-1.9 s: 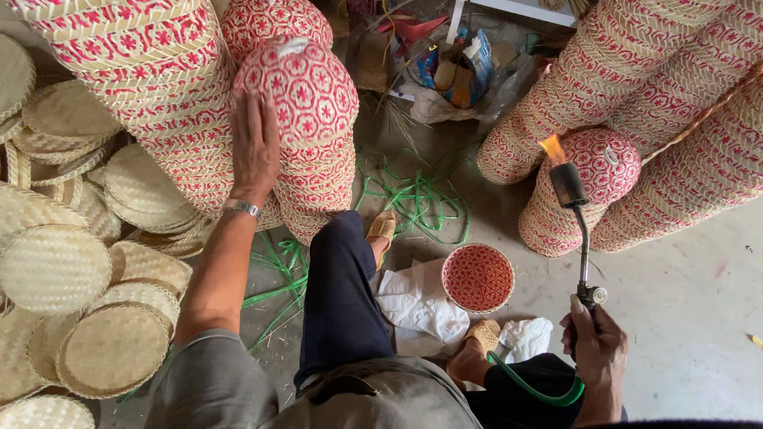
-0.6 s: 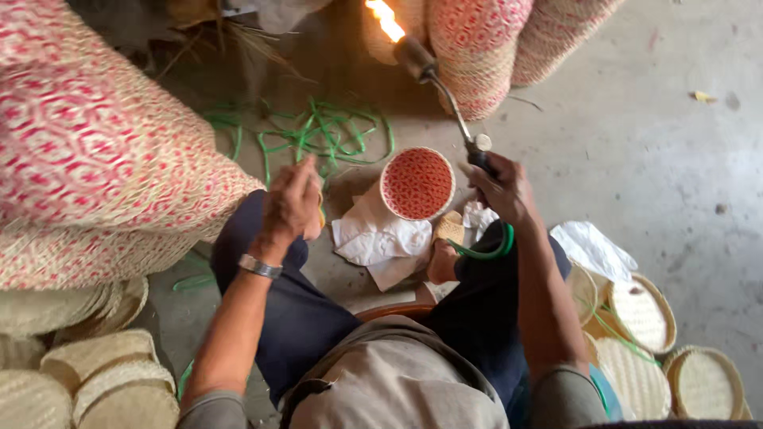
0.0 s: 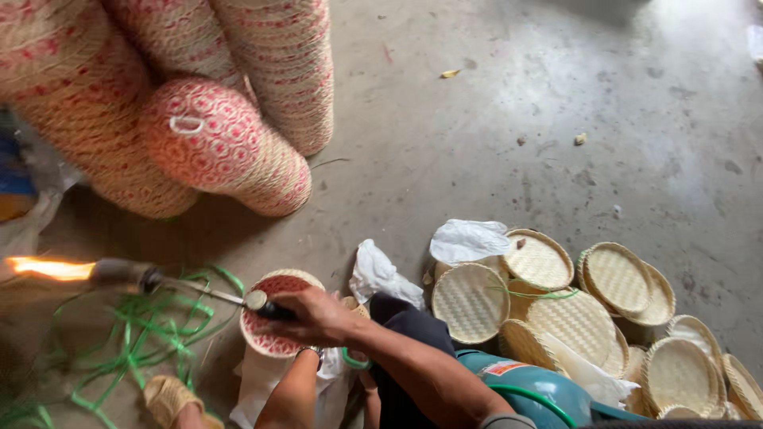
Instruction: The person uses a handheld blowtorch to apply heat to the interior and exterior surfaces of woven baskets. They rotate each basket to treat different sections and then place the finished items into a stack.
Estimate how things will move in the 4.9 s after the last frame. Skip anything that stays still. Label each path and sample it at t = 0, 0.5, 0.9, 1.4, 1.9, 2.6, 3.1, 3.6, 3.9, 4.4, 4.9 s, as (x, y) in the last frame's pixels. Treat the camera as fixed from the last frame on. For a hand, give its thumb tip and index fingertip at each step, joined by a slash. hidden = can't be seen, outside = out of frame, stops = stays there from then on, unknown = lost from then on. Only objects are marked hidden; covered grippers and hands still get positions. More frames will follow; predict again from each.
handheld gas blowtorch: (185, 286) (234, 250) (256, 246) (260, 328) (285, 345) (325, 343) (333, 420) outside outside (327, 426) (330, 406)
red-patterned woven dome basket with white loop: (280, 312) (298, 286) (282, 334) (287, 428) outside outside outside outside outside outside outside
red-patterned woven dome basket: hidden hidden (312, 331) outside outside outside hidden hidden hidden hidden hidden
left hand: (338, 296)/(327, 291) (325, 296)/(314, 281) (286, 323)/(287, 311) (260, 378)/(274, 360) outside/(305, 422) outside outside outside outside outside outside
right hand: (264, 335)/(263, 314) (286, 300)/(287, 282) (291, 312)/(309, 284) (287, 413)/(314, 351) (314, 418)/(339, 372) (383, 379)/(393, 370) (418, 428)/(440, 428) outside outside outside/(410, 425) outside/(423, 428)

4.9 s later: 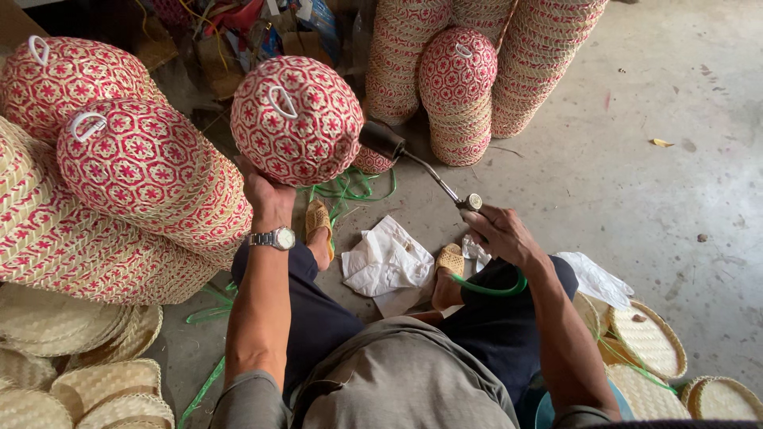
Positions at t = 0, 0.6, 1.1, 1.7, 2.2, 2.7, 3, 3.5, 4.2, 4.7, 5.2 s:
handheld gas blowtorch: (429, 170) (435, 167) (428, 156) (413, 185) (434, 165) (429, 183) (425, 183) (438, 154) (416, 125) (398, 141) (438, 102)
red-patterned woven dome basket with white loop: (296, 120) (303, 128) (319, 151) (317, 141) (311, 139) (310, 139) (317, 141) (304, 146) (324, 147) (330, 148) (377, 170)
left hand: (236, 159)/(254, 137) (239, 129)/(255, 138) (276, 144)/(276, 168) (283, 155)/(292, 157) (259, 158)/(266, 147) (258, 157)/(266, 145) (269, 148)/(282, 146) (308, 188)/(307, 176) (333, 220)/(337, 213) (345, 221)/(348, 210) (415, 236)/(411, 214)
right hand: (465, 214)/(471, 231) (476, 206)/(484, 231) (472, 187)/(488, 212) (458, 212)/(464, 222) (475, 200)/(488, 222) (466, 216)/(480, 240) (468, 214)/(484, 238) (476, 182)/(499, 209) (449, 158)/(470, 185) (426, 179)/(438, 190) (431, 168)/(448, 176)

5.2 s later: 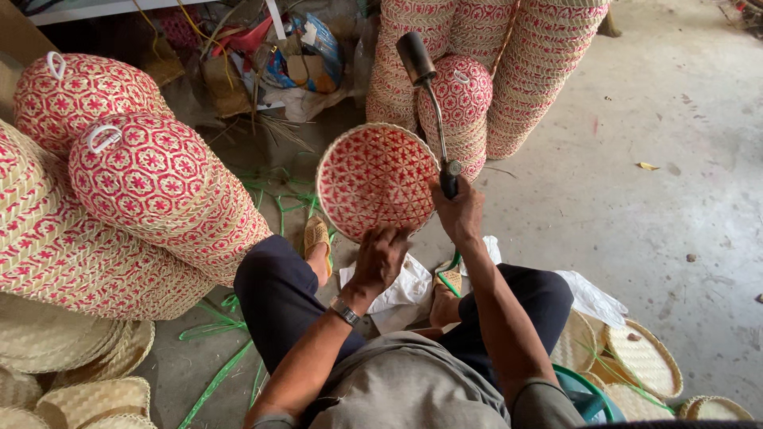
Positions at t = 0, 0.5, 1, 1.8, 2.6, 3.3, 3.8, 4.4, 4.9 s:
handheld gas blowtorch: (438, 119) (419, 134) (388, 198) (394, 197) (409, 195) (402, 193) (430, 193) (436, 180) (393, 171)
red-patterned woven dome basket with white loop: (378, 184) (392, 221) (364, 178) (310, 149) (299, 144) (324, 150) (315, 144) (326, 166) (356, 179)
left hand: (414, 248)/(411, 226) (344, 216)/(348, 216) (331, 216)/(334, 205) (312, 206)/(285, 190) (308, 202)/(275, 191) (318, 202)/(301, 186) (285, 181)/(276, 168) (280, 167)/(284, 172) (310, 169)/(308, 181)
right hand: (430, 182)/(446, 191) (439, 192)/(457, 191) (416, 231)/(427, 231) (420, 232)/(433, 235) (433, 236)/(443, 237) (431, 227)/(441, 229) (461, 226)/(468, 232) (463, 217)/(475, 238) (430, 207)/(441, 217)

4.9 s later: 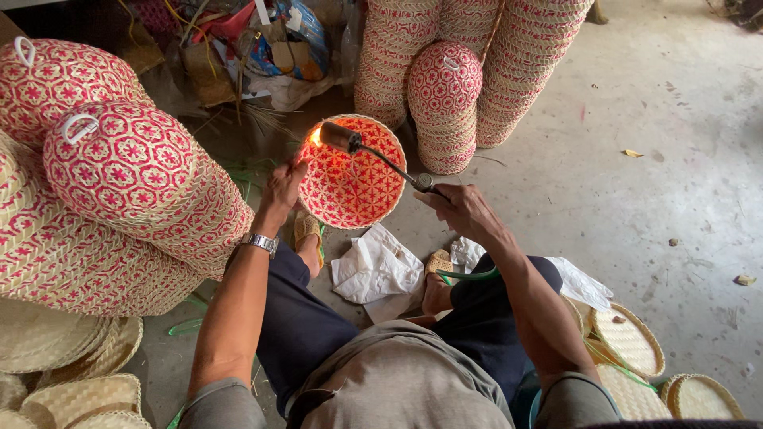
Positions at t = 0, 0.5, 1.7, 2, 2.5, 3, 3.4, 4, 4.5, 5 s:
handheld gas blowtorch: (387, 162) (420, 157) (433, 171) (433, 167) (410, 196) (410, 209) (440, 148) (443, 155) (405, 163) (434, 148)
red-patterned woven dome basket with white loop: (351, 170) (354, 166) (317, 178) (300, 161) (302, 149) (300, 140) (318, 173) (310, 156) (318, 154) (303, 147)
left hand: (303, 161)/(301, 173) (306, 174)/(310, 191) (257, 181)/(265, 180) (241, 187)/(256, 178) (253, 175)/(263, 168) (253, 167)/(261, 153) (262, 172)/(273, 179) (251, 172)/(263, 166) (278, 162)/(284, 163) (242, 162)/(254, 154)
right hand: (425, 197)/(436, 208) (441, 195)/(450, 204) (474, 210)/(485, 228) (470, 210)/(486, 229) (453, 230)/(466, 240) (459, 238)/(460, 243) (476, 186)/(488, 200) (476, 193)/(497, 212) (447, 203)/(451, 205) (472, 193)/(488, 209)

